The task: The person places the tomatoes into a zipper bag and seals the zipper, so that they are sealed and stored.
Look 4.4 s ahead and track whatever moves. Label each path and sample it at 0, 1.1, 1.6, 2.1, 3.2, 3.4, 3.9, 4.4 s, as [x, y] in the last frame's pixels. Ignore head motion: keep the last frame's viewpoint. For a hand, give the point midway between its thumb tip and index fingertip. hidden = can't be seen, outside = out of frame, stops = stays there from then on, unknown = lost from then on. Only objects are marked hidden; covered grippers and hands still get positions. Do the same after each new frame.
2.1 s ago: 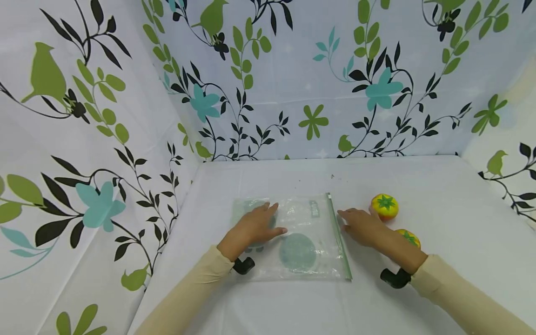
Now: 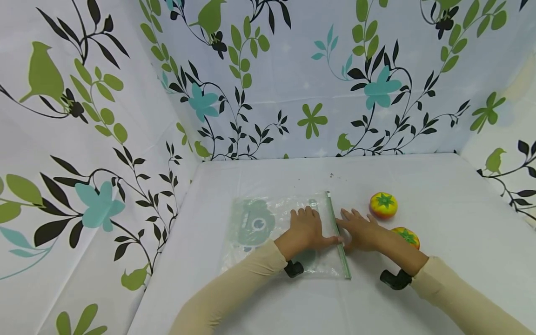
left hand: [322, 225] [305, 222] [292, 225] [290, 229] stops
right hand: [334, 237] [332, 239] [333, 239] [332, 230] [383, 204] stops

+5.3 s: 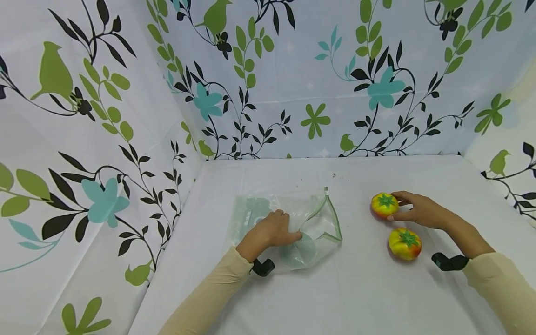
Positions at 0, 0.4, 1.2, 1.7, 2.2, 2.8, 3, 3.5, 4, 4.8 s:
yellow-red tomato: [384, 207] [380, 205] [353, 210] [336, 219] [330, 221] [324, 220] [321, 219] [316, 217] [313, 214] [311, 208]
right hand: [383, 207] [379, 205] [354, 211] [336, 218] [329, 222] [323, 220] [321, 219] [321, 224] [319, 225] [309, 224]

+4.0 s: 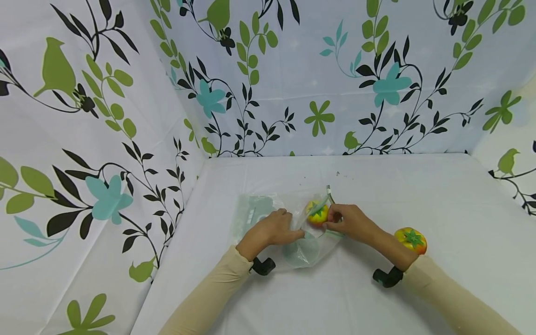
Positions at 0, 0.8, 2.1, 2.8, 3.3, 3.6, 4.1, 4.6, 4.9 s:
right hand: [323, 224] [313, 222] [325, 215] [382, 207] [410, 228] [414, 241] [410, 243] stops

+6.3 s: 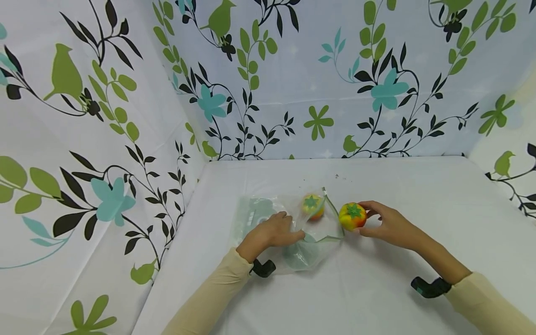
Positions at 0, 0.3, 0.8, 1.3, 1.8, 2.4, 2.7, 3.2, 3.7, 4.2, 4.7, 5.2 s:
clear zipper bag with green seal: [289, 233] [289, 232] [288, 233] [288, 233] [288, 233] [289, 232] [290, 232] [291, 234] [290, 235] [289, 242] [289, 254] [295, 258]
yellow-red tomato: [313, 207] [313, 207] [313, 207] [313, 207] [313, 207] [313, 207] [313, 207] [313, 207] [317, 205] [312, 209] [304, 211] [299, 212]
yellow-red tomato: [353, 217] [340, 216] [327, 222] [321, 227] [315, 230] [316, 230] [316, 230] [320, 230] [323, 230] [324, 232] [327, 230] [327, 222]
left hand: [293, 226] [293, 226] [293, 225] [293, 224] [293, 224] [294, 224] [294, 220] [295, 206] [318, 189] [312, 193] [298, 193] [289, 193]
right hand: [351, 217] [338, 216] [326, 223] [323, 227] [325, 231] [329, 231] [331, 234] [324, 250] [326, 254] [333, 255] [341, 250] [346, 223]

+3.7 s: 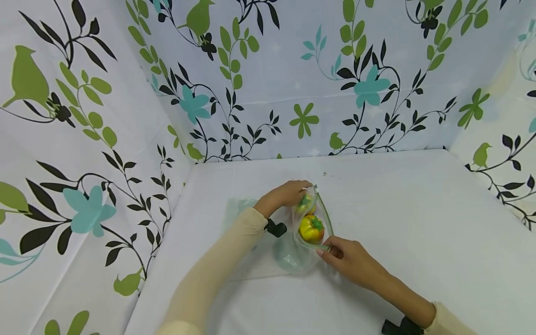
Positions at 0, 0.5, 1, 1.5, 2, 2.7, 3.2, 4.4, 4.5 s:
clear zipper bag with green seal: [279, 235] [278, 243] [279, 255] [284, 259] [290, 257] [294, 257] stops
yellow-red tomato: [305, 204] [300, 208] [292, 211] [287, 212] [282, 211] [284, 215] [281, 214] [284, 224] [282, 225]
yellow-red tomato: [312, 229] [313, 231] [315, 229] [315, 221] [313, 212] [314, 216] [312, 211] [311, 219] [309, 220]
left hand: [305, 188] [300, 192] [285, 193] [276, 193] [264, 193] [263, 197] [253, 196] [248, 203] [248, 204]
right hand: [315, 253] [321, 254] [330, 248] [333, 221] [336, 215] [337, 211] [347, 209] [347, 205] [347, 204]

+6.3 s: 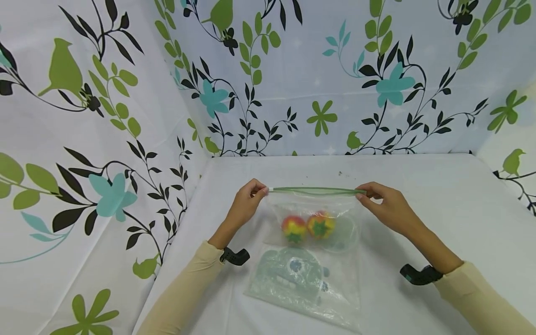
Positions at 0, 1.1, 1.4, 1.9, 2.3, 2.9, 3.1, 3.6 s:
clear zipper bag with green seal: [309, 252] [308, 253] [308, 253] [309, 254] [308, 253] [300, 249] stops
yellow-red tomato: [321, 225] [322, 229] [321, 229] [322, 228] [320, 226] [311, 223] stops
left hand: [264, 189] [266, 190] [265, 192] [265, 191] [261, 191] [252, 190] stops
right hand: [352, 194] [267, 191] [265, 193] [271, 194] [283, 194] [319, 190] [328, 189] [339, 189]

